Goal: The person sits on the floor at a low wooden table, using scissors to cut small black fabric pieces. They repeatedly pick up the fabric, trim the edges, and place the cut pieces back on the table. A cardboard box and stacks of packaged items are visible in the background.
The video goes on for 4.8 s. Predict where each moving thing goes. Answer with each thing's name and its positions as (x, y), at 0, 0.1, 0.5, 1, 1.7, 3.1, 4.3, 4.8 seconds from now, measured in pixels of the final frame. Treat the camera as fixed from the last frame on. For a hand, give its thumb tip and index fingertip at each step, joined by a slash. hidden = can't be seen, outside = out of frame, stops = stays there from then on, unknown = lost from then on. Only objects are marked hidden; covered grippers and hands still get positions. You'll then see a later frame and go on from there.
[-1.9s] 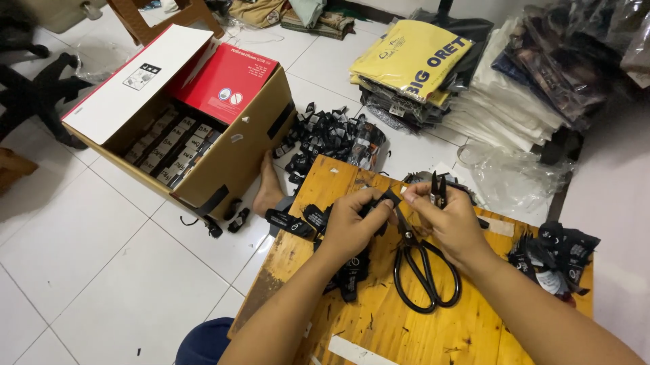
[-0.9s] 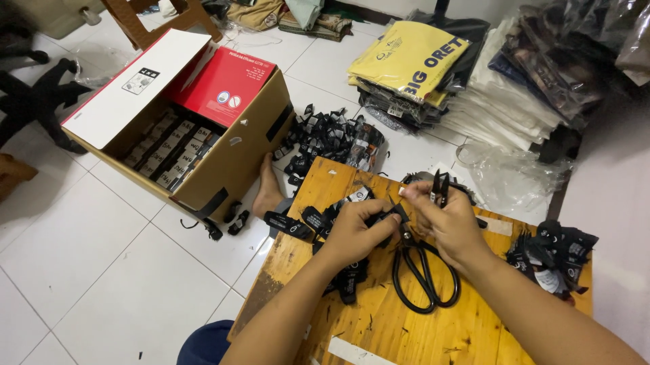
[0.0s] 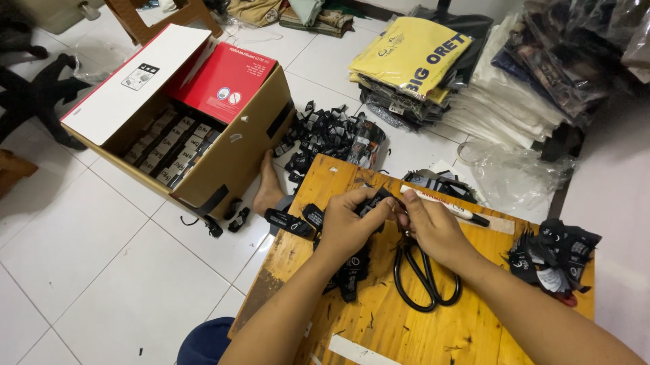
small black thread snips: (402, 209) (402, 209) (401, 207) (404, 206) (406, 207) (438, 194) (434, 211) (428, 223)
black printed fabric label: (375, 201) (375, 201) (375, 202) (378, 203) (389, 211) (384, 206) (388, 203) (381, 203)
left hand: (396, 197)/(399, 200) (392, 198)/(394, 202) (390, 199)/(393, 202) (400, 200)/(401, 208) (405, 207)/(406, 219) (393, 200)/(403, 202) (390, 215)/(393, 168) (377, 191)/(390, 177)
right hand: (406, 187)/(398, 230) (406, 189)/(397, 231) (406, 189)/(402, 234) (413, 186)/(404, 230) (411, 187)/(407, 233) (416, 187)/(409, 191) (398, 205)/(400, 200) (388, 222)/(390, 211)

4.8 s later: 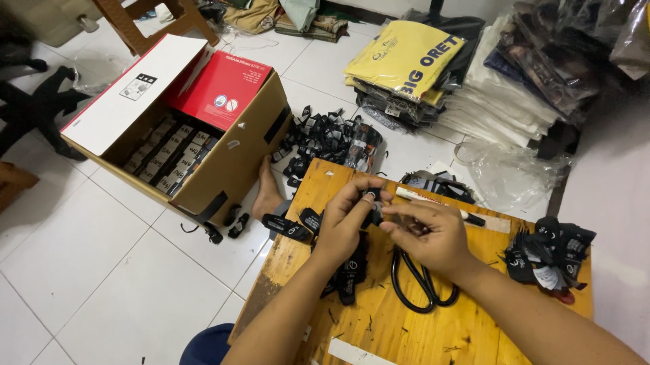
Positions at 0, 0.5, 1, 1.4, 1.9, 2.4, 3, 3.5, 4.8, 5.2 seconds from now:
small black thread snips: (420, 225) (423, 211) (426, 201) (429, 199) (432, 195) (430, 200) (422, 202) (421, 199) (436, 183) (445, 180)
left hand: (370, 194)/(383, 180) (373, 196)/(384, 182) (377, 196)/(391, 190) (388, 218)/(394, 201) (390, 209)/(392, 213) (388, 208)/(390, 213) (392, 209)/(397, 205) (393, 209)/(398, 215) (383, 195)/(389, 208) (379, 194)/(386, 209)
right hand: (381, 224)/(383, 214) (389, 215)/(390, 208) (396, 208)/(393, 201) (394, 202)/(394, 198) (401, 195)/(399, 196) (393, 209)/(395, 199) (396, 207)/(394, 205) (397, 203)/(397, 205) (419, 192)/(427, 201) (426, 184)/(427, 189)

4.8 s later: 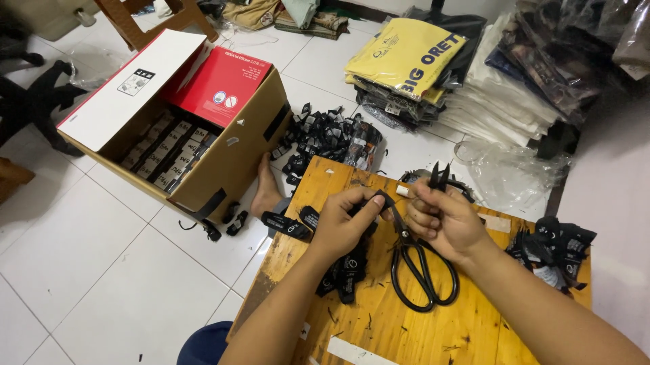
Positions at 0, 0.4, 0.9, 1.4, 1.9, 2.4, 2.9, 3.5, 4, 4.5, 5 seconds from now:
small black thread snips: (438, 181) (447, 179) (396, 208) (398, 204) (398, 205) (399, 205) (397, 211) stops
black printed fabric label: (374, 203) (371, 200) (363, 190) (368, 196) (370, 198) (370, 197) (371, 202) (372, 203) (374, 204) stops
left hand: (385, 194)/(390, 207) (380, 193)/(387, 208) (375, 186)/(379, 191) (386, 194)/(385, 196) (385, 199)/(383, 199) (388, 195)/(388, 197) (390, 203)/(387, 201) (392, 206)/(389, 203) (391, 204)/(389, 204) (389, 204)/(391, 205) (391, 207)/(394, 209)
right hand: (420, 190)/(428, 200) (427, 183)/(429, 188) (403, 197)/(388, 224) (405, 193)/(395, 224) (405, 190)/(398, 224) (407, 190)/(401, 224) (402, 192)/(402, 229) (402, 194)/(408, 229) stops

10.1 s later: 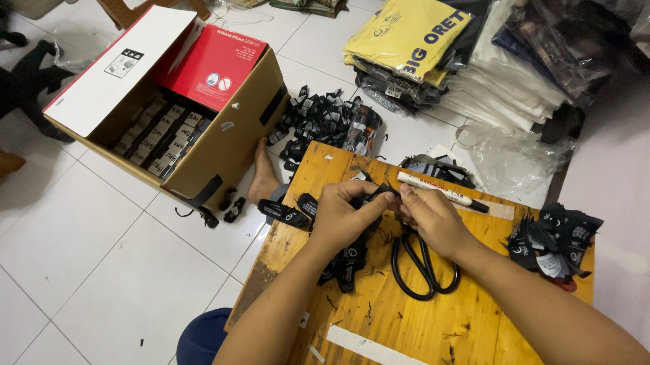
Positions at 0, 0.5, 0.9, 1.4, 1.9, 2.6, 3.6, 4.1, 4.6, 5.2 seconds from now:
small black thread snips: (399, 200) (399, 200) (400, 200) (399, 201) (399, 200) (399, 200) (398, 200) (430, 180) (436, 187) (435, 180)
left hand: (392, 192)/(393, 194) (393, 193)/(393, 196) (392, 193)/(394, 197) (392, 193)/(395, 198) (394, 193)/(396, 199) (400, 198)/(400, 203) (401, 199)/(401, 203) (390, 191)/(393, 163) (387, 194)/(385, 152) (392, 200)/(387, 154)
right hand: (406, 183)/(412, 222) (403, 183)/(414, 222) (404, 185)/(414, 223) (403, 182)/(412, 223) (404, 184)/(413, 224) (404, 184)/(414, 223) (402, 183)/(418, 221) (438, 165)/(410, 192) (395, 194)/(399, 181) (408, 178)/(404, 180)

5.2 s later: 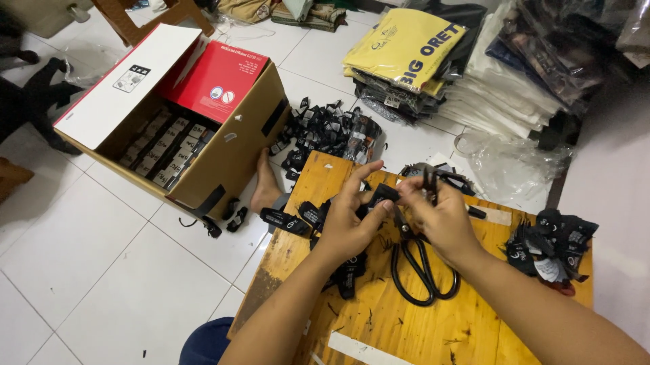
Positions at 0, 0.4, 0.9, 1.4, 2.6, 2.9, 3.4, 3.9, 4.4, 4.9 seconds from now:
small black thread snips: (430, 187) (443, 176) (431, 188) (443, 186) (436, 190) (438, 184) (422, 191) (447, 171) (434, 181) (401, 201)
black printed fabric label: (383, 197) (386, 201) (387, 196) (383, 190) (382, 196) (383, 197) (378, 203) (378, 196) (364, 188) (367, 192)
left hand: (388, 206)/(382, 162) (390, 210)/(385, 166) (391, 207)/(385, 167) (375, 189)/(398, 183) (392, 199)/(395, 197) (393, 200)/(398, 192) (391, 202)/(398, 192) (384, 196)/(389, 197) (378, 188)/(378, 193) (381, 191)/(379, 192)
right hand: (403, 185)/(400, 187) (428, 174)/(413, 180) (398, 191)/(401, 183) (402, 187)/(405, 179) (399, 191)/(399, 186) (407, 185)/(404, 185) (404, 195)/(398, 199) (432, 171)/(428, 180) (442, 164)/(422, 183) (409, 181)/(394, 217)

